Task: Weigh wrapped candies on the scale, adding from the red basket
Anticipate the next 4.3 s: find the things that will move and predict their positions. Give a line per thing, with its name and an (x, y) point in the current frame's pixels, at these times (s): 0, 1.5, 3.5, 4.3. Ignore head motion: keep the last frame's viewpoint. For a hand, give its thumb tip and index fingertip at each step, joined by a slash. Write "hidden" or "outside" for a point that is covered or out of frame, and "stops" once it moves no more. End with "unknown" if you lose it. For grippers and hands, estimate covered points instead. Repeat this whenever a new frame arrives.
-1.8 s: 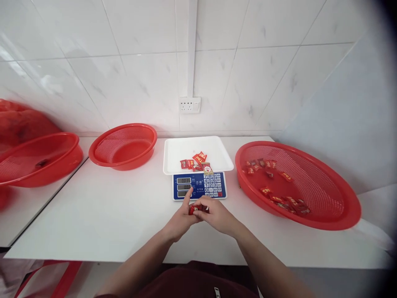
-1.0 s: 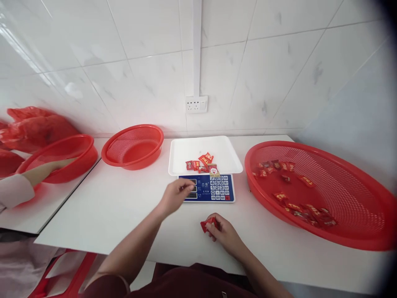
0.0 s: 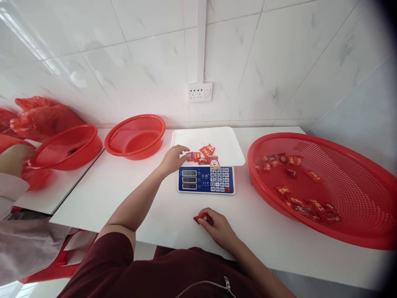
dark red wrapped candy: (200, 218) (193, 140) stops
left hand: (189, 154)/(190, 152) (212, 155)/(214, 146) (212, 208)/(213, 212) (212, 208)/(215, 211)
right hand: (199, 219)/(198, 219) (213, 206)/(208, 201) (272, 160)/(274, 166) (197, 140)/(195, 137)

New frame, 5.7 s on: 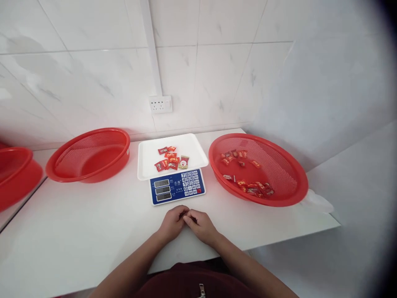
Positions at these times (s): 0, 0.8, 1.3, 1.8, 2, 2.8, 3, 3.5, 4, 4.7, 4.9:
red wrapped candy with white edges: (160, 166) (160, 166) (159, 167) (157, 163) (158, 162) (155, 160) (157, 162) (153, 160) hidden hidden hidden
red candy with yellow lettering: hidden hidden hidden hidden hidden hidden hidden hidden (163, 164) (149, 155) (111, 150)
left hand: (185, 217)/(191, 215) (161, 183)/(163, 182) (161, 168)/(159, 164) (162, 165)/(156, 164) (162, 163)/(154, 161) (159, 152)/(156, 156) (160, 153)/(159, 156) (153, 160)/(157, 155) (161, 168)/(169, 162) (148, 157)/(145, 163) (111, 148)/(109, 151)

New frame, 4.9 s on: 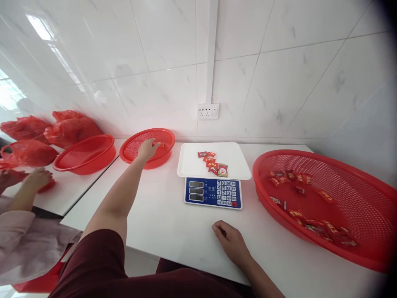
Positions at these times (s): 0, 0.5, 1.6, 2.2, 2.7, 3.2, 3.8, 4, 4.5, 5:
dark red wrapped candy: (202, 155) (202, 155) (177, 144) (158, 162) (158, 162) (158, 162) (158, 162) (158, 162) (158, 162) hidden
red candy with yellow lettering: (161, 145) hidden hidden (150, 156) (150, 156) (150, 156) (150, 156) (150, 156) (150, 156) hidden
orange-red wrapped candy: (211, 155) (211, 155) (211, 155) (210, 153) (209, 158) (183, 161) (153, 165) (153, 165) (153, 165) hidden
red wrapped candy: hidden hidden hidden hidden hidden (214, 165) (215, 164) (216, 164) (203, 155) (153, 156)

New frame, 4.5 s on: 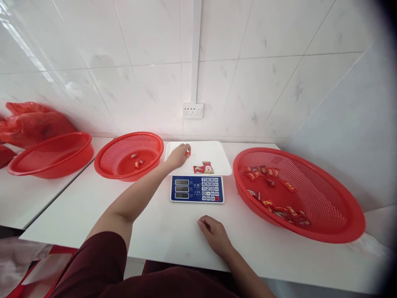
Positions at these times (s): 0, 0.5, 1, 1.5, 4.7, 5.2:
red and gold candy with white circle: (208, 168) (208, 168) (208, 168) (209, 168) (137, 158) (137, 158)
red wrapped candy: (188, 153) (137, 156) (137, 156) (137, 156) hidden hidden
red wrapped candy: (198, 170) (198, 168) (156, 151) hidden hidden hidden
left hand: (185, 155)/(188, 151) (194, 166)/(194, 162) (162, 151)/(160, 152) (203, 167)/(212, 168) (208, 227)/(214, 231) (208, 227)/(214, 230)
right hand: (200, 221)/(199, 229) (200, 220)/(199, 229) (200, 221)/(199, 229) (200, 221)/(199, 228) (259, 183)/(255, 180) (242, 181)/(249, 169)

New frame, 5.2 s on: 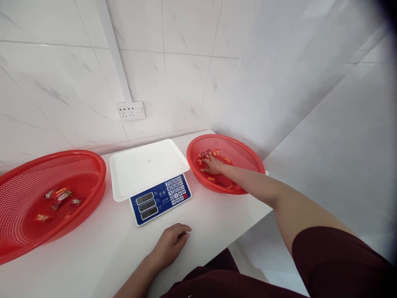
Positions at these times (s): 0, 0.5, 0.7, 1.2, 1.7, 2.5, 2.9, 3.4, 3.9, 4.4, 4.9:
handful of red wrapped candies: (206, 159) (207, 159) (215, 156) (191, 174) (159, 231) (155, 228) (149, 223) (144, 221) (152, 223) (154, 224) (158, 239)
red candy with yellow lettering: hidden hidden hidden hidden hidden hidden (158, 221) (163, 172) (168, 170) stops
red candy with white label: hidden hidden hidden hidden hidden hidden hidden (147, 211) (155, 212) (160, 206) (152, 176)
left hand: (186, 234)/(193, 232) (186, 235)/(192, 233) (186, 236)/(192, 233) (171, 208)/(181, 199) (152, 213)/(166, 212) (144, 216)/(157, 212) (140, 209)/(152, 208) (134, 211)/(146, 206) (141, 210)/(155, 208) (145, 208)/(160, 207) (161, 235)/(163, 218)
right hand: (200, 172)/(201, 159) (204, 166)/(204, 165) (209, 158)/(210, 155) (194, 178)/(195, 174) (160, 233)/(148, 223) (154, 203)/(147, 191) (161, 224)/(150, 227) (158, 169)/(154, 166) (155, 197)/(150, 189) (158, 212)/(153, 211) (153, 219)/(143, 221)

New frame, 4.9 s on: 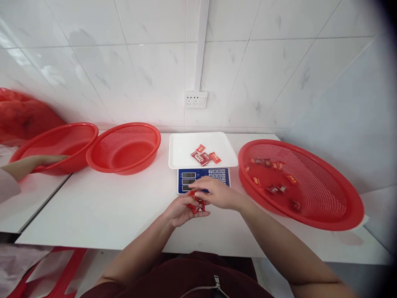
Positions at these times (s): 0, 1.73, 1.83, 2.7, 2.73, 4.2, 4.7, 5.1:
left hand: (199, 204)/(204, 193) (192, 158)/(193, 155) (189, 152)/(190, 151) (188, 173)/(189, 170) (187, 172)/(189, 168) (217, 215)/(219, 219) (216, 215)/(218, 219) (215, 213)/(217, 217)
right hand: (197, 189)/(188, 187) (349, 168)/(363, 168) (292, 182)/(282, 196) (228, 213)/(222, 207) (228, 213)/(222, 206) (287, 189)/(276, 182) (282, 178)/(285, 180) (286, 180)/(277, 168)

